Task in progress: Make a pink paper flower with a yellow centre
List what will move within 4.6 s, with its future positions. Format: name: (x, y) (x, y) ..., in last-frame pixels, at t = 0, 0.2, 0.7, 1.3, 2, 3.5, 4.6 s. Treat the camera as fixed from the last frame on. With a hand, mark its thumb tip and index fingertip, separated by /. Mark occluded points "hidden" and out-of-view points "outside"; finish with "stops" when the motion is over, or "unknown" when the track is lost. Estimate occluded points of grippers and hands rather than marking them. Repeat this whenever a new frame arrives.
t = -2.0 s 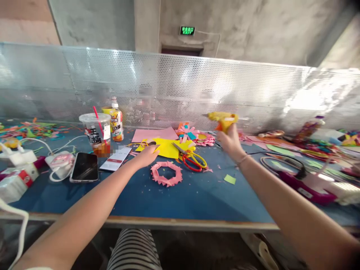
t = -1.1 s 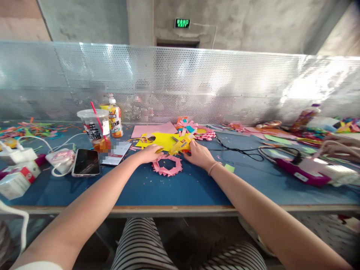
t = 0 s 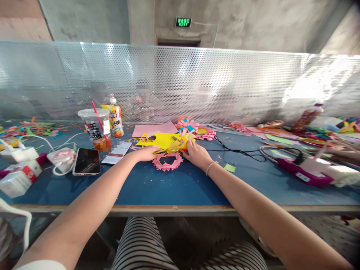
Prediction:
yellow hot glue gun: (179, 145) (179, 145) (179, 144) (180, 144) (186, 143) (185, 144) (189, 145)
right hand: (183, 151)/(186, 146) (184, 151)/(187, 147) (185, 151)/(187, 147) (186, 149)/(189, 144) (191, 149)/(195, 141) (194, 149)/(194, 142) (197, 151)/(198, 143)

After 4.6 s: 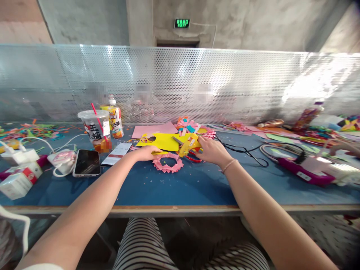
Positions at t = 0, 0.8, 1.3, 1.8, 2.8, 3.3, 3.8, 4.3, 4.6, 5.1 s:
yellow hot glue gun: (189, 145) (190, 145) (190, 145) (189, 145) (186, 148) (187, 149) (181, 147) (179, 150) stops
right hand: (196, 151)/(197, 143) (199, 150)/(198, 145) (200, 150)/(199, 145) (196, 150)/(197, 143) (196, 153)/(195, 150) (197, 152)/(194, 148) (189, 153)/(191, 146) (187, 156)/(187, 149) stops

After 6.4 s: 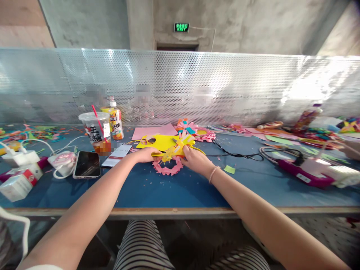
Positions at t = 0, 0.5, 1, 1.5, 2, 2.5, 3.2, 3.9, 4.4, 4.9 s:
yellow hot glue gun: (175, 151) (175, 152) (175, 152) (175, 147) (175, 148) (174, 148) (175, 148) (223, 148) (229, 155) (229, 155)
yellow paper circle: (157, 154) (157, 155) (156, 154) (154, 154) (154, 153) (154, 153) (154, 152) (163, 149) (173, 159) (174, 160)
left hand: (160, 160)/(162, 154) (160, 160)/(163, 154) (157, 160)/(162, 154) (156, 160)/(162, 155) (154, 160)/(159, 153) (154, 158)/(159, 154) (154, 158)/(160, 154) (160, 149)/(168, 147) (165, 161)/(179, 159) (166, 162)/(181, 160)
right hand: (181, 157)/(184, 153) (182, 158)/(183, 153) (184, 158)/(184, 153) (180, 153)/(183, 149) (179, 154)/(183, 150) (181, 154)/(182, 151) (180, 154)/(183, 149) (217, 151)/(223, 150) (187, 150)/(184, 151) (187, 152)/(184, 154)

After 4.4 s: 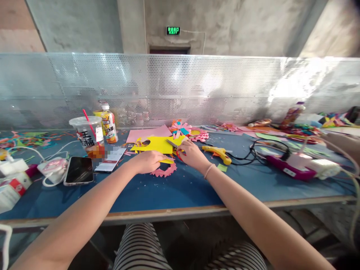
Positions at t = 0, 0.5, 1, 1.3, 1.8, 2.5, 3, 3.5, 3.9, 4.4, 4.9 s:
yellow paper circle: (166, 160) (168, 161) (168, 163) (168, 164) (166, 166) (161, 156) (161, 154) (159, 157) (159, 159) (161, 161) (162, 162)
left hand: (159, 162)/(172, 160) (160, 164)/(174, 161) (161, 165)/(172, 163) (159, 165)/(170, 164) (164, 169)/(169, 163) (159, 155)/(164, 156) (148, 156)/(151, 157) (148, 160)/(152, 158) (147, 154)/(151, 154) (160, 162)/(163, 159) (160, 165)/(164, 161)
right hand: (180, 151)/(177, 152) (180, 152)/(178, 155) (177, 158)/(173, 160) (175, 162)/(170, 163) (173, 167)/(168, 165) (170, 159)/(169, 159) (172, 153)/(170, 155) (169, 163)/(167, 162) (171, 163)/(166, 164) (172, 164)/(166, 166) (172, 165)/(166, 169)

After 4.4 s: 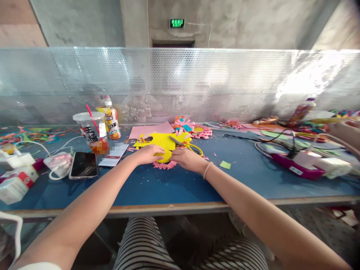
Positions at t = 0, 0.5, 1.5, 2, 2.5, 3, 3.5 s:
left hand: (163, 158)/(166, 155) (163, 161)/(166, 157) (159, 161)/(161, 156) (159, 162)/(160, 156) (159, 162)/(160, 157) (165, 165)/(165, 162) (165, 161)/(166, 160)

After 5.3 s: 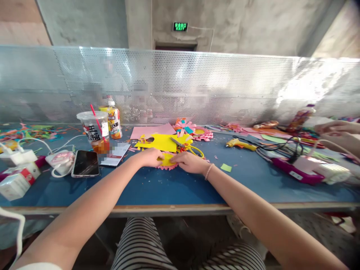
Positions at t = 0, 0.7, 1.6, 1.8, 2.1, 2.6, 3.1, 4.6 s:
left hand: (160, 162)/(163, 164) (154, 159)/(158, 163) (169, 155)/(168, 152) (174, 150)/(172, 149) (167, 142)/(167, 144) (164, 144)/(164, 145) (165, 143)/(166, 144) (160, 149)/(160, 148)
right hand: (179, 162)/(169, 164) (179, 162)/(173, 166) (183, 151)/(179, 144) (184, 150)/(179, 141) (175, 142)/(171, 136) (177, 145)/(173, 140) (174, 147)/(167, 144) (172, 148)/(168, 148)

